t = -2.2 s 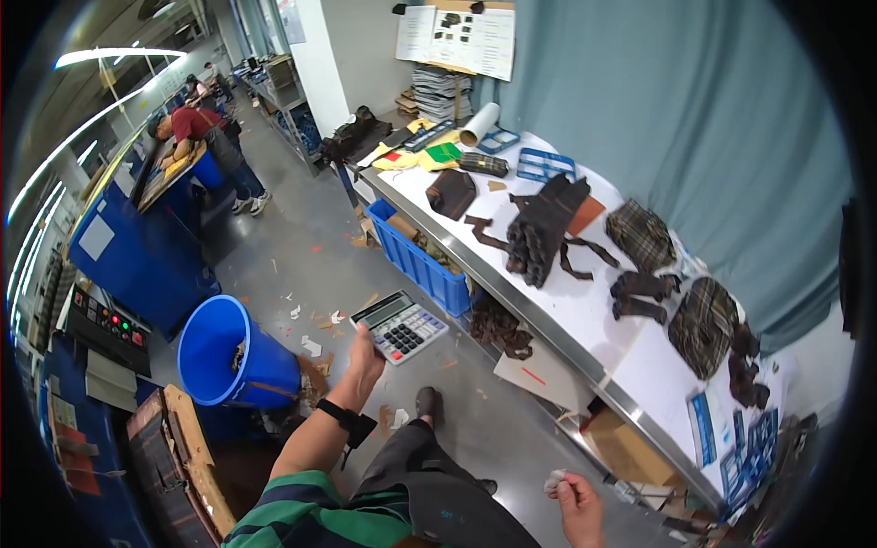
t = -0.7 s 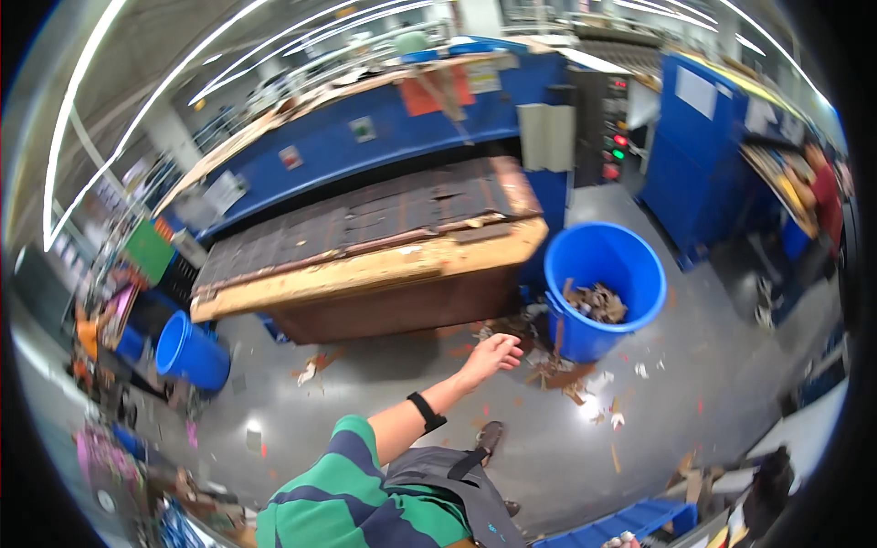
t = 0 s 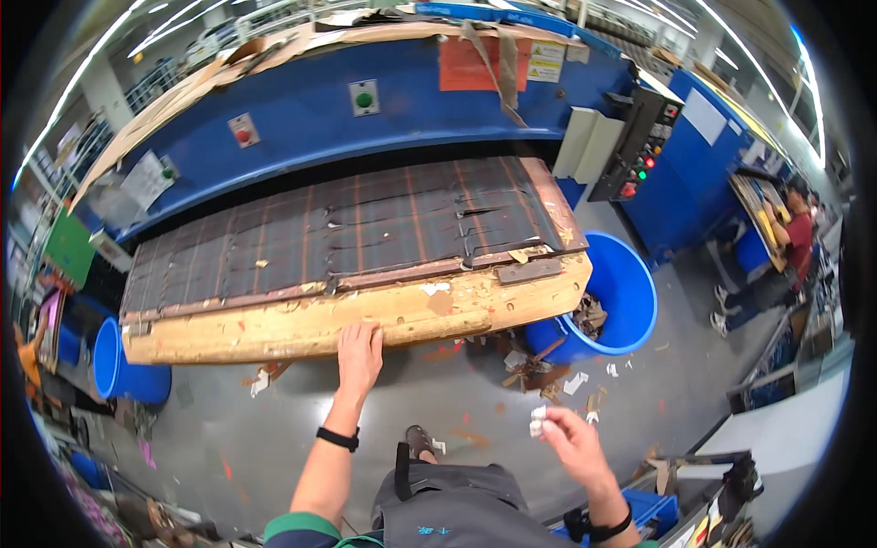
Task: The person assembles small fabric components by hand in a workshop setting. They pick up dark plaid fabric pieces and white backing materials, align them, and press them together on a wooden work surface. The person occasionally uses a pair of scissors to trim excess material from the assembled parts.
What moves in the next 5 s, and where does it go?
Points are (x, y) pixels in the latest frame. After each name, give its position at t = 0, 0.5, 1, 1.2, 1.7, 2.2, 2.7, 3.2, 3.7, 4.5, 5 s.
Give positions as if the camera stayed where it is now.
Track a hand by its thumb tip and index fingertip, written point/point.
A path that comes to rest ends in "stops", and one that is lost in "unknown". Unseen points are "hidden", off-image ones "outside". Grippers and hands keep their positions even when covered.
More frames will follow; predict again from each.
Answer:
bundle of dark plaid fabric strips: (504, 251) (504, 251) (504, 251) (514, 251) (501, 254) (506, 249) (490, 233) (510, 235) (510, 239) (495, 223) (493, 217)
white backing strip: hidden hidden hidden hidden (526, 263) (520, 257) (513, 251) (506, 244) stops
left hand: (378, 333)/(377, 326) (389, 315)/(388, 311) (519, 262)/(520, 243) (521, 266)/(521, 244) (508, 265)/(508, 245) (502, 266)/(508, 245) (500, 244)/(498, 225) (506, 245)/(510, 223) (506, 249)/(510, 226) (504, 232)/(504, 220) (503, 224)/(501, 219)
right hand: (548, 426)/(541, 415) (569, 257)/(569, 253) (539, 254)/(543, 253) (538, 254)/(537, 256) (552, 244)/(558, 234) (521, 249)/(525, 235) (540, 264)/(538, 249) (538, 234)/(546, 228) (529, 232)/(536, 224) (519, 221)/(524, 204) (519, 222)/(524, 213)

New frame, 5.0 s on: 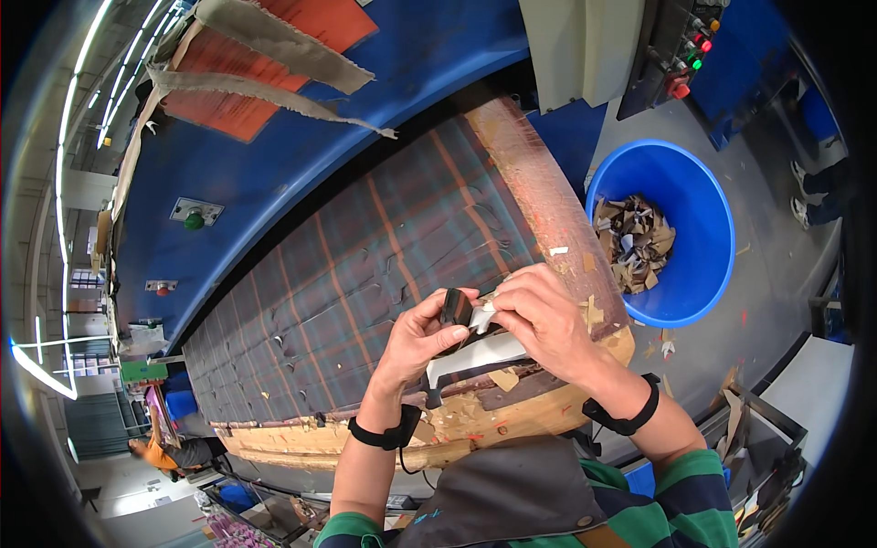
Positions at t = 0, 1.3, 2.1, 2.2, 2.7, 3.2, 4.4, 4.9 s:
bundle of dark plaid fabric strips: (455, 308) (468, 266) (447, 264) (450, 264) (451, 269) (365, 267) (453, 233) (437, 234)
white backing strip: (482, 318) (502, 335) stops
white backing strip: hidden hidden hidden hidden (480, 274) (459, 286) stops
left hand: (468, 330)/(472, 295) (469, 280)/(472, 250) (461, 274)/(451, 256) (465, 276)/(453, 256) (467, 286)/(463, 251) (361, 253)/(375, 236) (473, 252)/(458, 223) (459, 251)/(450, 223)
right hand: (496, 318)/(501, 307) (506, 258)/(522, 220) (510, 277)/(508, 257) (500, 282)/(501, 269) (490, 279)/(494, 278) (522, 286)/(532, 276) (488, 221)/(497, 192) (466, 242)/(479, 204)

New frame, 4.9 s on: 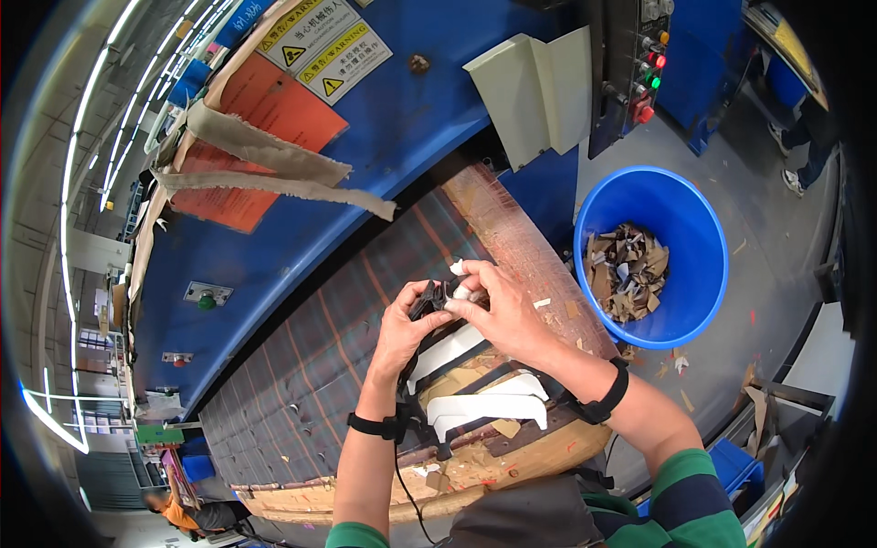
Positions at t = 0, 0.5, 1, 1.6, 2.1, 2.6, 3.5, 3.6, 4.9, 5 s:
bundle of dark plaid fabric strips: (429, 301) (420, 303) (382, 303) (334, 331) (352, 346) (385, 337) (298, 419) (307, 413) (435, 332) (433, 336)
white backing strip: (460, 292) (449, 299) (435, 328) stops
left hand: (451, 315)/(440, 290) (439, 314)/(433, 285) (391, 290)/(398, 281) (329, 295)/(333, 294) (308, 320)/(326, 314) (368, 315)/(353, 308) (281, 404)/(279, 400) (291, 401)/(286, 396) (427, 358)/(408, 330) (419, 349)/(401, 326)
right hand: (454, 308)/(462, 270) (468, 311)/(469, 277) (490, 295)/(496, 266) (467, 268)/(481, 227) (385, 364)/(380, 324) (415, 336)/(413, 306) (464, 303)/(456, 295) (464, 302)/(456, 294) (452, 299)/(440, 313) (451, 306)/(441, 319)

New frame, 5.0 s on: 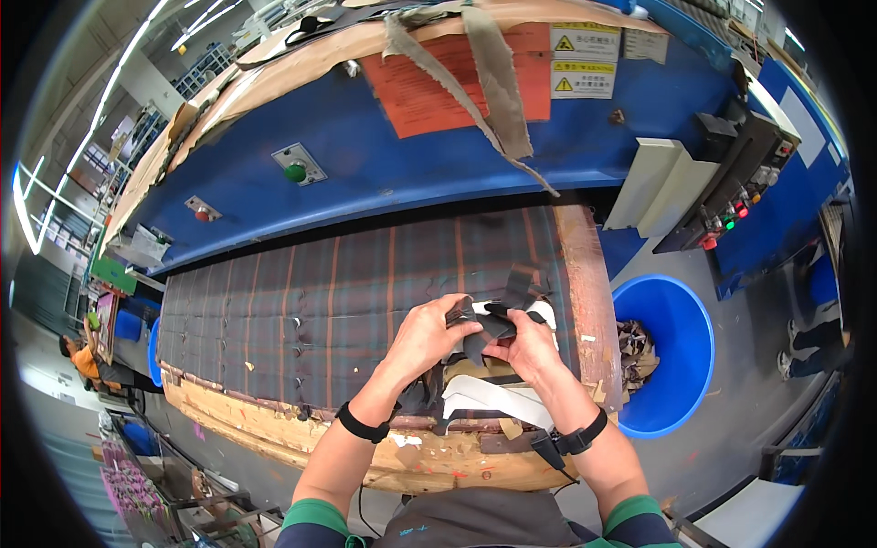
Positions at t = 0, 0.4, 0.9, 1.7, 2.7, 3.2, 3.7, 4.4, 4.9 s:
green-handled scissors with cloth strips: (418, 14) (418, 14) (418, 14) (418, 14) (418, 14) (410, 12) (441, 187) (470, 383) (462, 375)
bundle of dark plaid fabric strips: (486, 322) (460, 321) (447, 317) (472, 327) (495, 344) (461, 366) (370, 335) (381, 335) (379, 337)
left hand: (476, 326)/(466, 299) (462, 296)/(455, 296) (464, 310)/(457, 298) (477, 321)/(474, 310) (482, 356)/(490, 321) (454, 353)/(453, 338) (358, 310)/(371, 315) (348, 311)/(360, 311) (350, 314)/(362, 313)
right hand: (513, 305)/(495, 312) (483, 327)/(493, 332) (463, 347)/(467, 333) (492, 326)/(489, 309) (535, 319)/(540, 299) outside (427, 15)/(444, 5) (469, 393)/(457, 383) (466, 360)/(461, 389)

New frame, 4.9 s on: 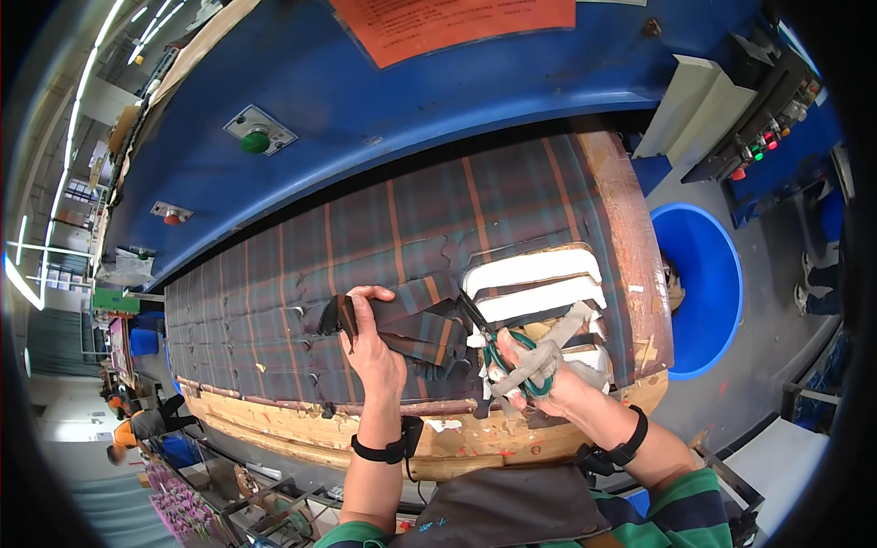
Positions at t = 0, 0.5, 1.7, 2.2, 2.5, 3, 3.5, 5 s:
green-handled scissors with cloth strips: (499, 348) (495, 344) (522, 354) stops
bundle of dark plaid fabric strips: (395, 318) (390, 319) (497, 365) (397, 379) (408, 372) (367, 395) (384, 393) (363, 437)
left hand: (354, 297)/(369, 292) (347, 298)/(361, 293) (475, 371)/(468, 350) (382, 399)/(366, 385) (390, 377)/(379, 367) (344, 413)/(361, 352) (400, 405)/(398, 389) (342, 414)/(388, 440)
right hand: (503, 333)/(499, 366) (503, 330)/(491, 364) (483, 399)/(491, 355) (435, 380)/(431, 362) (436, 383)/(419, 358) (384, 404)/(388, 410) (382, 421)/(380, 379) (385, 430)/(378, 409)

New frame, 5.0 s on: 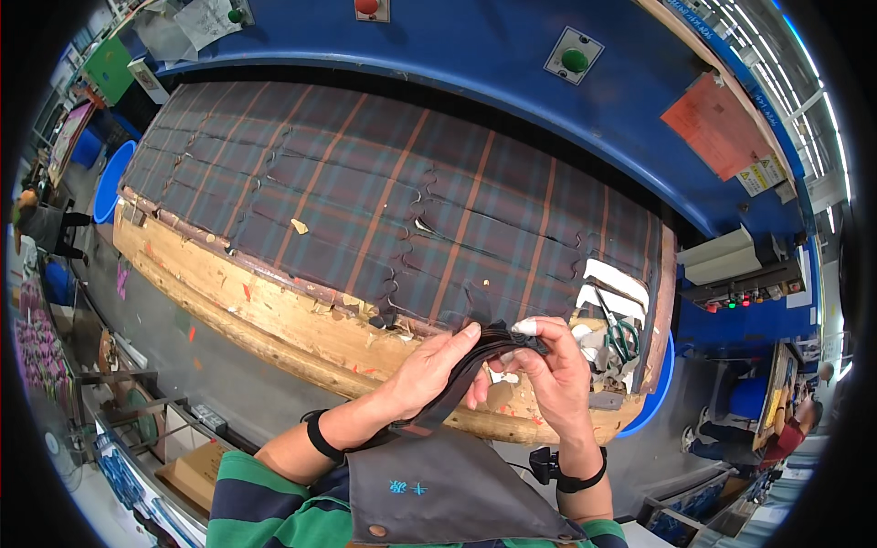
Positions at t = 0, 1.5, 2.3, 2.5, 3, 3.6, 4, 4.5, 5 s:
bundle of dark plaid fabric strips: (473, 359) (495, 382) (507, 385) (511, 387) (512, 372) (514, 379) (473, 379) (516, 352) (491, 312)
left hand: (471, 323)/(498, 369) (504, 339)/(527, 361) (506, 402)/(532, 353) (506, 402)/(531, 355) (512, 398)/(522, 350) (507, 367)/(512, 415) (483, 309)/(526, 333) (505, 369)/(529, 327) (459, 309)/(456, 296)
right hand: (515, 354)/(522, 330) (527, 375)/(542, 357) (546, 397)/(565, 341) (541, 391)/(555, 342) (554, 394)/(552, 355) (527, 386)/(537, 369) (517, 391)/(528, 363) (527, 359)/(547, 335) (524, 325)/(535, 310)

